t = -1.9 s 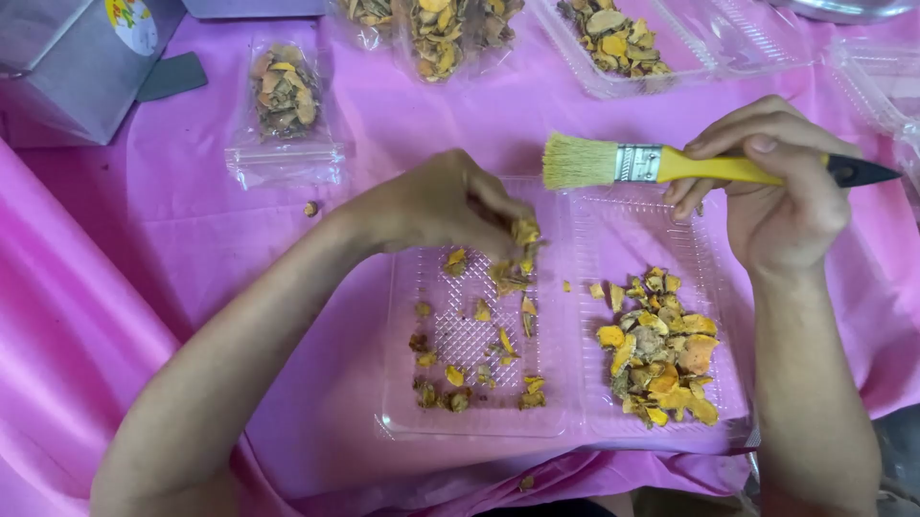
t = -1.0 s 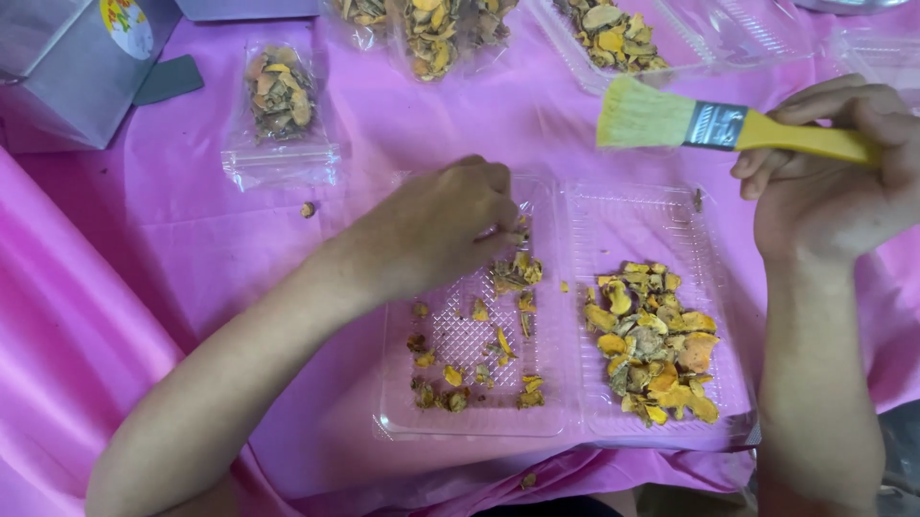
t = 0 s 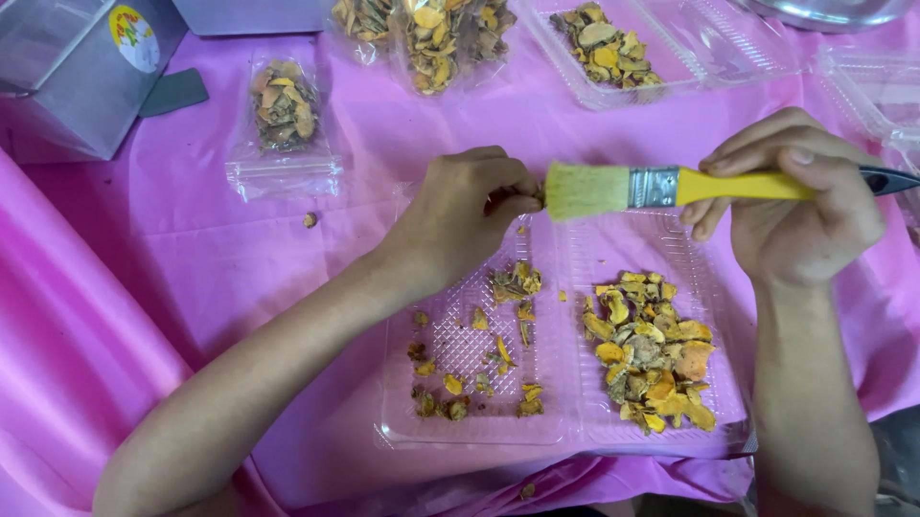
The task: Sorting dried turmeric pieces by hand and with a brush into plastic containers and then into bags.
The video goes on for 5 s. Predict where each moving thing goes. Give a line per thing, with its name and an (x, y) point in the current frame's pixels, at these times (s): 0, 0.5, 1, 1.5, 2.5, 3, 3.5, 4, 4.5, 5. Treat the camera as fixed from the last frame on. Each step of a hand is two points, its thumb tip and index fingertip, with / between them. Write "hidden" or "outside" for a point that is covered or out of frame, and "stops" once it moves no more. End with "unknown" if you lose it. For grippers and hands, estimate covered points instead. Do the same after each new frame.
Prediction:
yellow-handled paintbrush: (719, 185) (806, 197) (788, 177) (746, 189) (739, 134) (720, 177) (724, 197) (708, 208) (780, 134) (704, 197)
dried turmeric piece: (543, 194) (596, 227) hidden hidden hidden hidden hidden hidden hidden hidden
dried turmeric piece: hidden hidden (512, 275) (540, 218) hidden hidden hidden hidden hidden hidden
dried turmeric piece: hidden hidden hidden hidden hidden (528, 233) (537, 183) (527, 162) (619, 305) hidden
left hand: (531, 199)/(538, 205) (580, 236)/(591, 229) (496, 294)/(501, 282) (524, 222)/(537, 220) (590, 275)/(605, 283) (511, 212)/(528, 239) (532, 194)/(541, 186) (510, 158)/(516, 148) (611, 280)/(623, 290) (410, 275)/(465, 275)
right hand: (784, 159)/(728, 180) (914, 136)/(844, 203) (881, 149)/(849, 148) (820, 155)/(769, 186) (790, 129)/(739, 122) (795, 151)/(718, 166) (806, 154)/(724, 190) (795, 170)/(708, 194) (876, 127)/(793, 121) (776, 158)/(700, 187)

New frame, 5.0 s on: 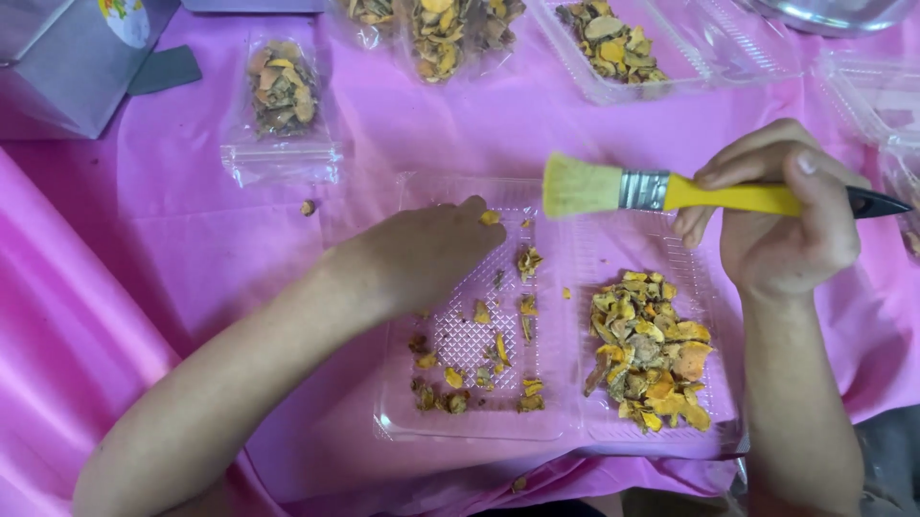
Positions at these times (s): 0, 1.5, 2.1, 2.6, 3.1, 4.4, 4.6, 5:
yellow-handled paintbrush: (712, 195) (736, 207) (740, 184) (719, 204) (729, 202) (695, 203) (723, 171) (705, 188)
dried turmeric piece: (528, 260) (528, 260) (528, 260) (547, 204) (559, 184) hidden hidden hidden
bright yellow turmeric slice: (490, 217) (490, 217) (490, 217) (490, 217) (490, 217) (543, 175) (551, 173) (541, 167)
left hand: (411, 264)/(466, 265) (548, 184)/(548, 189) (507, 249)/(525, 248) (538, 222)/(541, 223) (545, 196)/(559, 189) (525, 181)/(547, 169) (542, 179)/(549, 157) (530, 172)/(536, 142)
right hand: (787, 159)/(708, 185) (829, 173)/(744, 199) (827, 152)/(749, 174) (797, 162)/(724, 191) (813, 162)/(733, 200) (766, 156)/(694, 194) (822, 141)/(737, 158) (787, 141)/(707, 179)

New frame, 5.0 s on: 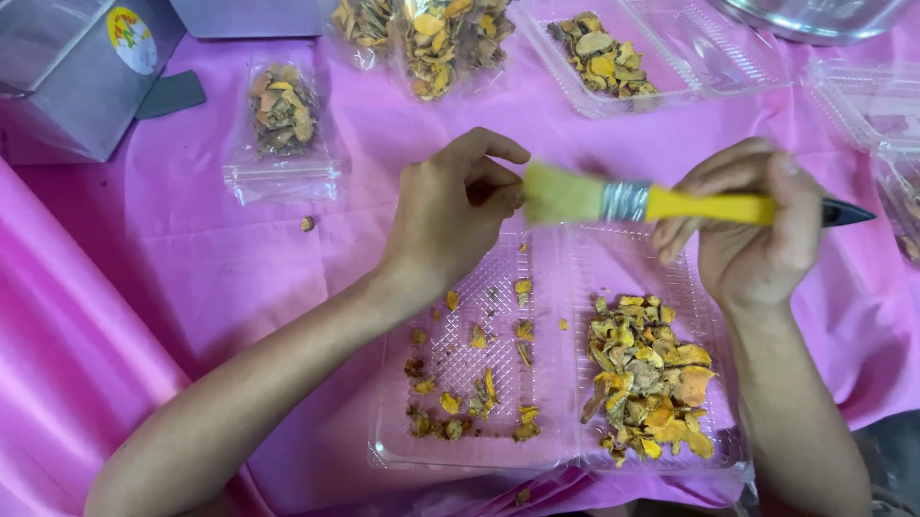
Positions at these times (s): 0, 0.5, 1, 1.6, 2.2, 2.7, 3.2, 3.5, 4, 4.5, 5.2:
yellow-handled paintbrush: (690, 205) (704, 202) (783, 186) (723, 207) (726, 207) (728, 206) (707, 213) (703, 228) (737, 185) (719, 204) (754, 146)
bright yellow turmeric slice: (526, 188) (534, 186) (588, 256) (607, 313) stops
dried turmeric piece: hidden hidden hidden hidden hidden hidden (528, 234) (535, 224) (530, 207) (541, 194) hidden
left hand: (518, 192)/(523, 163) (528, 184)/(531, 170) (564, 246)/(588, 246) (426, 407)/(515, 348) (483, 424)/(523, 458) (469, 383)/(483, 404) (515, 244)/(536, 223) (524, 225)/(521, 214) (516, 208)/(519, 200) (537, 210)/(532, 193) (561, 298)/(591, 250)
right hand: (768, 159)/(691, 196) (779, 155)/(707, 191) (877, 140)/(795, 187) (820, 138)/(734, 200) (825, 138)/(738, 203) (830, 139)/(738, 202) (795, 155)/(717, 201) (784, 172)/(705, 219) (840, 153)/(743, 182) (827, 146)/(718, 189) (899, 141)/(764, 135)

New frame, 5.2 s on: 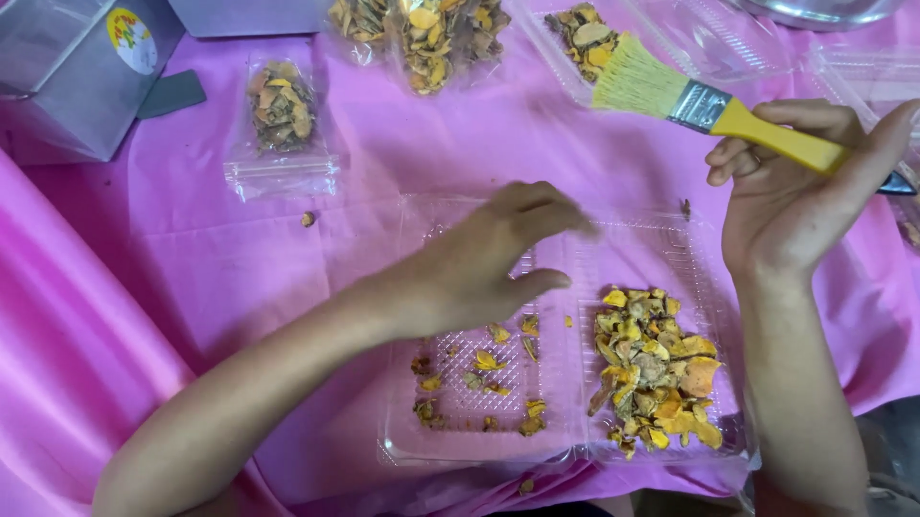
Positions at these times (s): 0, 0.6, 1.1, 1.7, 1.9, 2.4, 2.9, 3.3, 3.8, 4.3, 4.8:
yellow-handled paintbrush: (756, 131) (747, 147) (744, 153) (735, 157) (729, 176) (692, 196) (712, 177) (711, 171) (699, 183) (694, 189) (696, 190)
dried turmeric piece: (528, 283) (528, 283) (528, 283) (538, 297) (537, 217) (526, 196) (570, 195) hidden hidden hidden hidden
left hand: (564, 287)/(593, 239) (481, 318)/(499, 334) (511, 283)/(520, 293) (524, 290)/(526, 300) (534, 223)/(529, 222) (529, 200)/(529, 192) (565, 199)/(567, 192) (531, 302)/(570, 340) (476, 427)/(524, 353) (519, 461)/(538, 345) (492, 323)/(514, 347)
right hand: (903, 122)/(766, 119) (894, 130)/(750, 135) (889, 130)/(744, 141) (884, 121)/(732, 146) (886, 136)/(729, 168) (835, 142)/(691, 188) (861, 146)/(695, 177) (847, 138)/(695, 167) (830, 145)/(688, 182) (813, 147)/(683, 186) (813, 150)/(683, 186)

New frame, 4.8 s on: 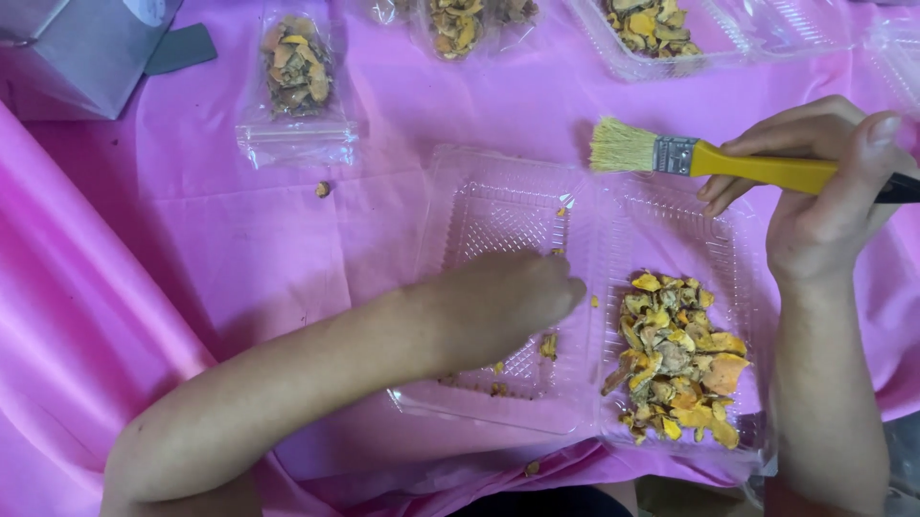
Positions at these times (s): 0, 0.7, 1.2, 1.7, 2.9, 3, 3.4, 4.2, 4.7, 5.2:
yellow-handled paintbrush: (739, 165) (760, 163) (747, 184) (816, 133) outside outside outside outside (846, 99) (800, 127)
dried turmeric piece: hidden (546, 224) (564, 195) (652, 267) hidden hidden hidden hidden hidden hidden
left hand: (508, 296)/(529, 321) (533, 211)/(541, 223) (552, 192)/(560, 191) (637, 247)/(653, 249) outside outside outside outside outside outside
right hand: (883, 122)/(723, 161) outside/(748, 158) (914, 127)/(756, 179) outside/(829, 131) outside outside outside (914, 83)/(916, 64) (865, 102)/(819, 109) (809, 103)/(758, 142)

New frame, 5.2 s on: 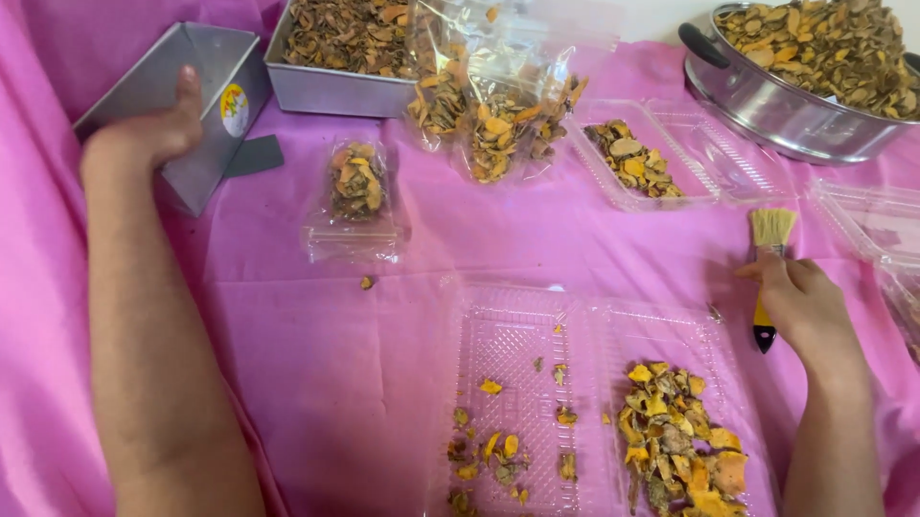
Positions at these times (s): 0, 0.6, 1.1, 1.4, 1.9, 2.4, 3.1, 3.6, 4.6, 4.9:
yellow-handled paintbrush: (769, 280) (774, 282) (800, 281) (821, 280) stops
empty clear zip bag: hidden hidden (750, 167) (732, 219) (693, 243) (660, 300) (676, 338) (685, 269) (703, 290) (702, 290)
left hand: (197, 64)/(158, 111) (168, 40)/(162, 60) (610, 254)/(665, 223) (621, 274)/(671, 249) (634, 292)/(642, 255) (663, 278)/(716, 246) (676, 331)/(715, 309) (668, 300)/(671, 181) (630, 266)/(630, 266) (621, 256)/(621, 266)
right hand: (769, 251)/(732, 275) (772, 246)/(746, 251) (777, 275)/(820, 207) (764, 274)/(821, 206) (746, 279)/(735, 272) (693, 349)/(660, 332) (687, 357)/(702, 345) (723, 301)/(744, 301) (718, 307)/(728, 316) (717, 314)/(731, 316)

